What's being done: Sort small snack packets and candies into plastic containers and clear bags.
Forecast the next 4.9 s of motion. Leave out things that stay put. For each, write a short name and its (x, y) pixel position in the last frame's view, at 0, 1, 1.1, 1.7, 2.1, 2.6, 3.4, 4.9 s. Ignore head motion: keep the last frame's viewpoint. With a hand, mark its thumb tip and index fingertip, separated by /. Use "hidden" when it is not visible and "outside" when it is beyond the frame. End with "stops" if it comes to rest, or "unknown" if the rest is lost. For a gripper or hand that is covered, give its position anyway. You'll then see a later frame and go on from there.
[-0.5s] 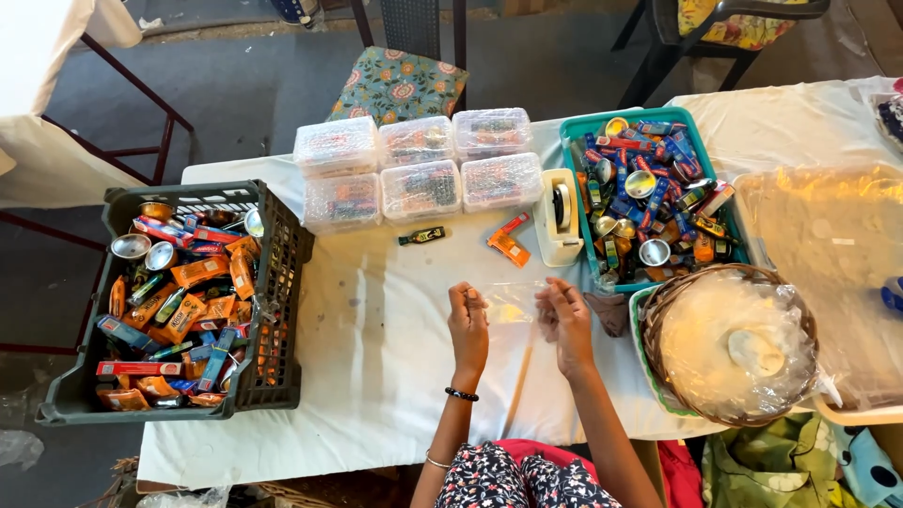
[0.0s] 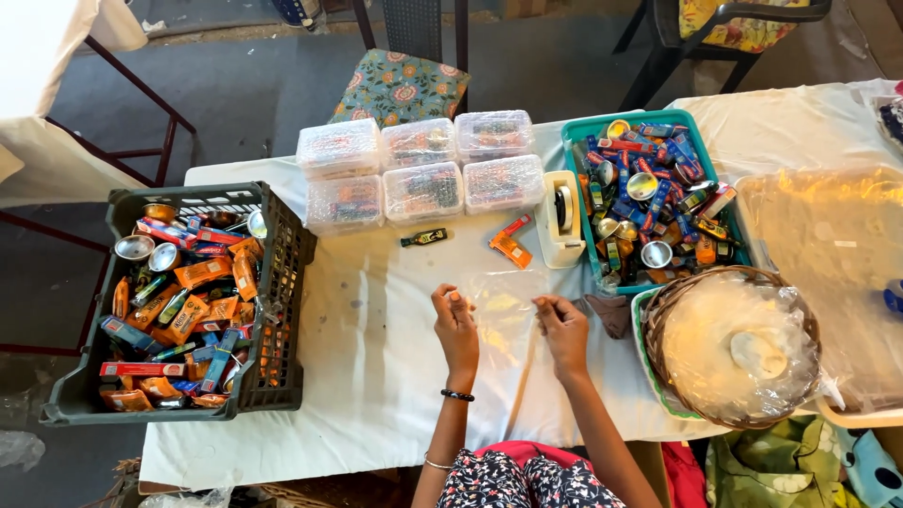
small clear plastic bag: (505, 310) (498, 292) (498, 293) (448, 309) (437, 299) (439, 302) (438, 299) (437, 284)
orange snack packet: (512, 251) (512, 251) (512, 251) (512, 251) (513, 249) (516, 285) (535, 325) (492, 351)
left hand: (457, 293)/(455, 290) (485, 323)/(479, 293) (484, 324)/(477, 294) (452, 340)/(427, 314) (449, 346)/(441, 320) (450, 349)/(443, 323) (437, 341)/(440, 323) (442, 327)/(447, 297)
right hand: (540, 300)/(534, 301) (534, 320)/(531, 304) (534, 321)/(532, 303) (534, 317)/(532, 304) (518, 278)/(522, 257) (518, 306)/(521, 288) (540, 336)/(543, 329) (508, 354)/(508, 356)

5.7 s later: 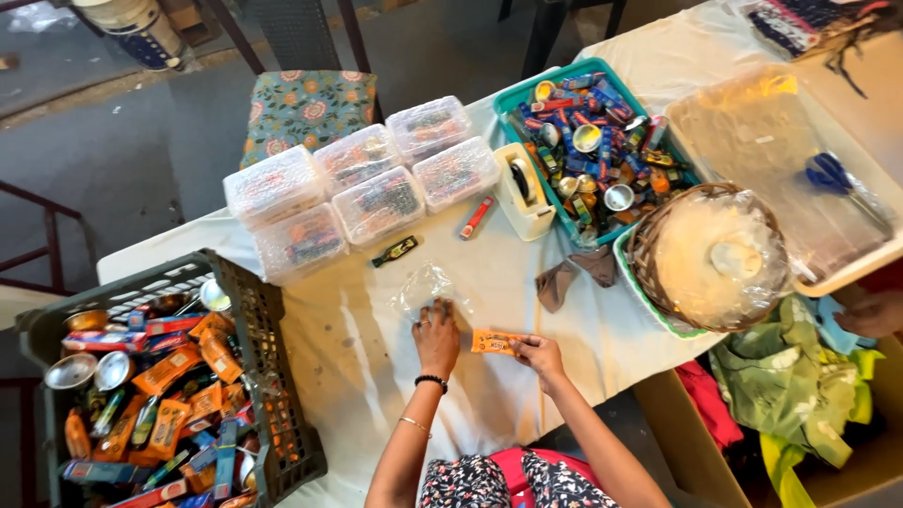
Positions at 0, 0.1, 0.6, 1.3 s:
small clear plastic bag: (427, 294) (428, 296) (432, 297) (466, 305)
orange snack packet: (495, 341) (487, 339) (479, 329) (456, 305)
left hand: (452, 325)/(448, 300) (453, 322)/(450, 298) (462, 317)/(452, 297) (499, 331)/(489, 301)
right hand: (511, 340)/(510, 341) (503, 337)/(501, 338) (490, 326)/(488, 326) (488, 321)/(473, 320)

